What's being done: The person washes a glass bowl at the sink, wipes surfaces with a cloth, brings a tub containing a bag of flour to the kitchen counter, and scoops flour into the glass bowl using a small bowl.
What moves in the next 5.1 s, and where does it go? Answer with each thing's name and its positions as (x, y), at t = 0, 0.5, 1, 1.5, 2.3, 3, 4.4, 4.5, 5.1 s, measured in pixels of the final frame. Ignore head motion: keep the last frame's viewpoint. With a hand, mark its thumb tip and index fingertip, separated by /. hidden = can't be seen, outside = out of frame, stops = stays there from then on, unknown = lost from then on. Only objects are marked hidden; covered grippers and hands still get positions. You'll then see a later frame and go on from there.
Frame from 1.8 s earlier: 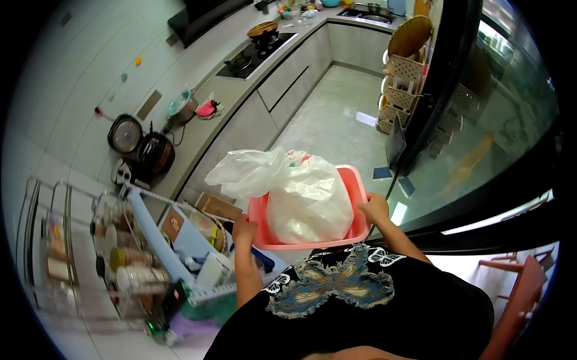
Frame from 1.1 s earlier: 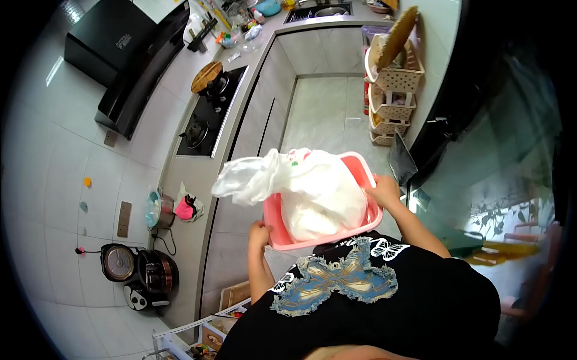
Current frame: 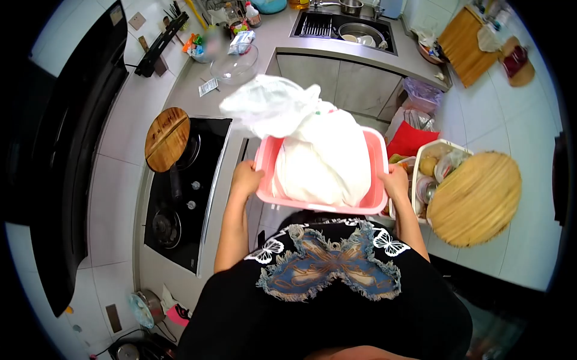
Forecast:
pink plastic tub: (322, 174) (311, 70) (303, 26) (286, 13) (282, 8) (279, 2) stops
white plastic bag of flour: (319, 153) (303, 46) (294, 7) outside outside outside outside outside outside
small beige piece of ginger: hidden hidden hidden hidden outside (195, 48) outside stops
left hand: (261, 175)/(257, 177) (260, 62)/(255, 65) (263, 19)/(261, 22) (253, 13)/(250, 15) (248, 5)/(243, 4) (192, 56)/(186, 62) outside outside outside
right hand: (379, 173)/(381, 173) (357, 60)/(359, 64) (337, 12)/(338, 14) outside/(315, 2) (315, 2)/(318, 5) outside outside outside outside

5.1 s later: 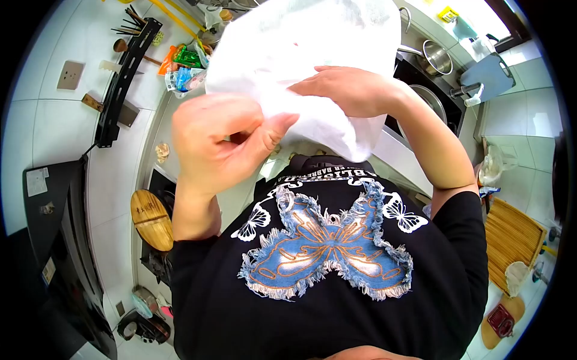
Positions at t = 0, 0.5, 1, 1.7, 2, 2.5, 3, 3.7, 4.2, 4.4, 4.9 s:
white plastic bag of flour: (311, 76) (330, 85) (330, 68) (326, 83) (330, 74) (336, 77) (336, 84) (340, 76) (323, 65) (322, 63) (327, 58)
left hand: (280, 130)/(268, 127) (295, 74)/(308, 55) (310, 64)/(306, 63) (289, 106)/(295, 98) (294, 84)/(294, 83) (314, 85)/(327, 75) (315, 84)/(325, 79) (317, 81)/(322, 77) (310, 74)/(312, 69) (303, 72)/(305, 69) (305, 59)/(306, 56)
right hand: (320, 102)/(287, 92) (336, 112)/(325, 112) (347, 73)/(342, 65) (344, 101)/(334, 106) (350, 77)/(348, 72) (333, 85)/(320, 70) (335, 77)/(329, 62) (336, 69)/(327, 62) (310, 63)/(304, 55) (314, 62)/(309, 53) (339, 63)/(332, 52)

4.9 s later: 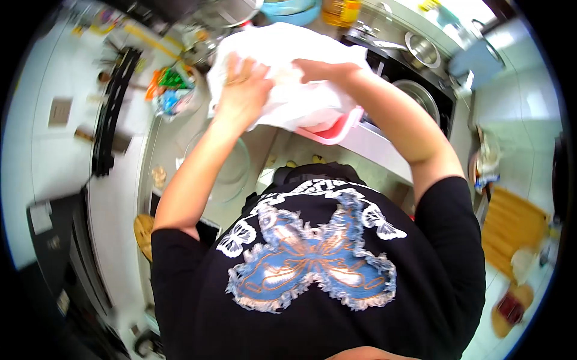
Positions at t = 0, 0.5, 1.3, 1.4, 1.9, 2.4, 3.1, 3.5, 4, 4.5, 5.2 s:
white plastic bag of flour: (290, 76) (315, 72) (323, 62) (323, 64) (302, 118) stops
grey dish drawer with wire rack: hidden hidden hidden hidden (236, 253) (236, 253) (232, 256) (230, 259) (240, 270) (257, 290) (254, 301)
left hand: (266, 89)/(266, 86) (275, 87)/(274, 76) (232, 230)/(220, 223) (226, 255)/(214, 252) (238, 300)/(239, 294) (230, 282)/(229, 278) (227, 280)/(228, 277) (227, 278)/(228, 276) (234, 284)/(236, 281) (257, 295)/(259, 294) (262, 297)/(264, 295)
right hand: (304, 76)/(295, 67) (308, 72)/(296, 66) (319, 69)/(300, 57) (316, 70)/(306, 58) (305, 197)/(297, 170) (264, 261)/(261, 262) (260, 263)/(259, 263) (259, 260)/(260, 260) (250, 261)/(252, 261) (255, 262)/(257, 262) (265, 253)/(268, 253)

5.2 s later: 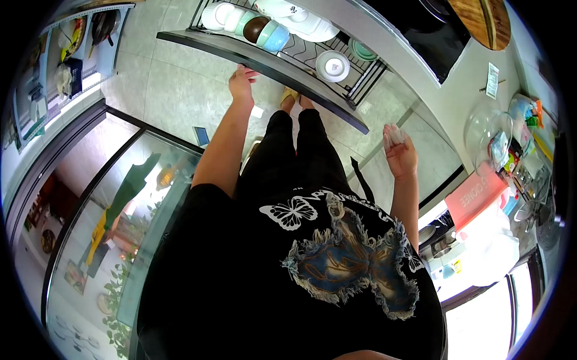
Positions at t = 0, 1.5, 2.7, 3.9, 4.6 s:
small blue bowl: (279, 39) (287, 40) (282, 98) (316, 46) (491, 290)
grey dish drawer with wire rack: (270, 68) (270, 68) (270, 68) (304, 14) (430, 181)
left hand: (246, 65)/(251, 69) (290, 40)/(285, 41) (282, 99)/(279, 102) (297, 40)/(299, 32) (451, 201)/(455, 205)
right hand: (404, 133)/(391, 126) (400, 134)/(387, 128) (396, 141)/(384, 132) (404, 182)/(398, 170) (456, 216)/(456, 196)

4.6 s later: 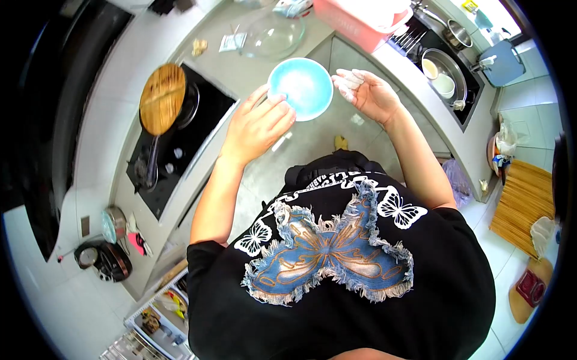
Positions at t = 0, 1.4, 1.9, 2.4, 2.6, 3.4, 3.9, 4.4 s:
white plastic bag of flour: (377, 7) outside outside outside outside outside outside outside
small blue bowl: (300, 89) outside outside outside outside (350, 8) (354, 11) outside
left hand: (286, 121)/(290, 115) outside (364, 4)/outside (364, 14)/(357, 8) (363, 17)/(352, 7) (358, 22)/(354, 14) (361, 19)/(358, 8) outside
right hand: (358, 71)/(338, 72) outside outside outside (374, 4)/outside (352, 8)/(354, 2) (353, 3)/(356, 8) outside

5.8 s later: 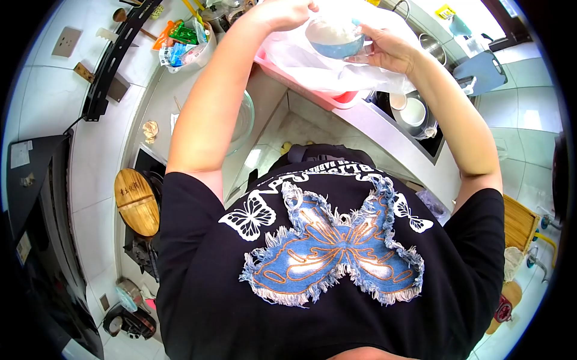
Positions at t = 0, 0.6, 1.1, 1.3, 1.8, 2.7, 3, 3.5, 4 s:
white plastic bag of flour: (334, 49) (351, 53) (454, 73) stops
small blue bowl: (335, 38) (362, 38) (364, 22) (329, 18) (305, 58) (329, 60) (333, 43) (301, 35) (466, 35)
left hand: (308, 9)/(317, 8) outside (231, 18)/(243, 7) (231, 38)/(245, 33) (251, 65)/(256, 63) (272, 84)/(274, 78) (265, 82)/(269, 78) (254, 82)/(257, 79) (315, 55)/(319, 53)
right hand: (356, 24)/(350, 31) (391, 25)/(376, 30) (403, 14)/(380, 17) (355, 5)/(338, 5) (313, 50)/(311, 55) (333, 75)/(329, 50) (328, 58)/(337, 32) (320, 29)/(308, 33) (489, 40)/(473, 38)

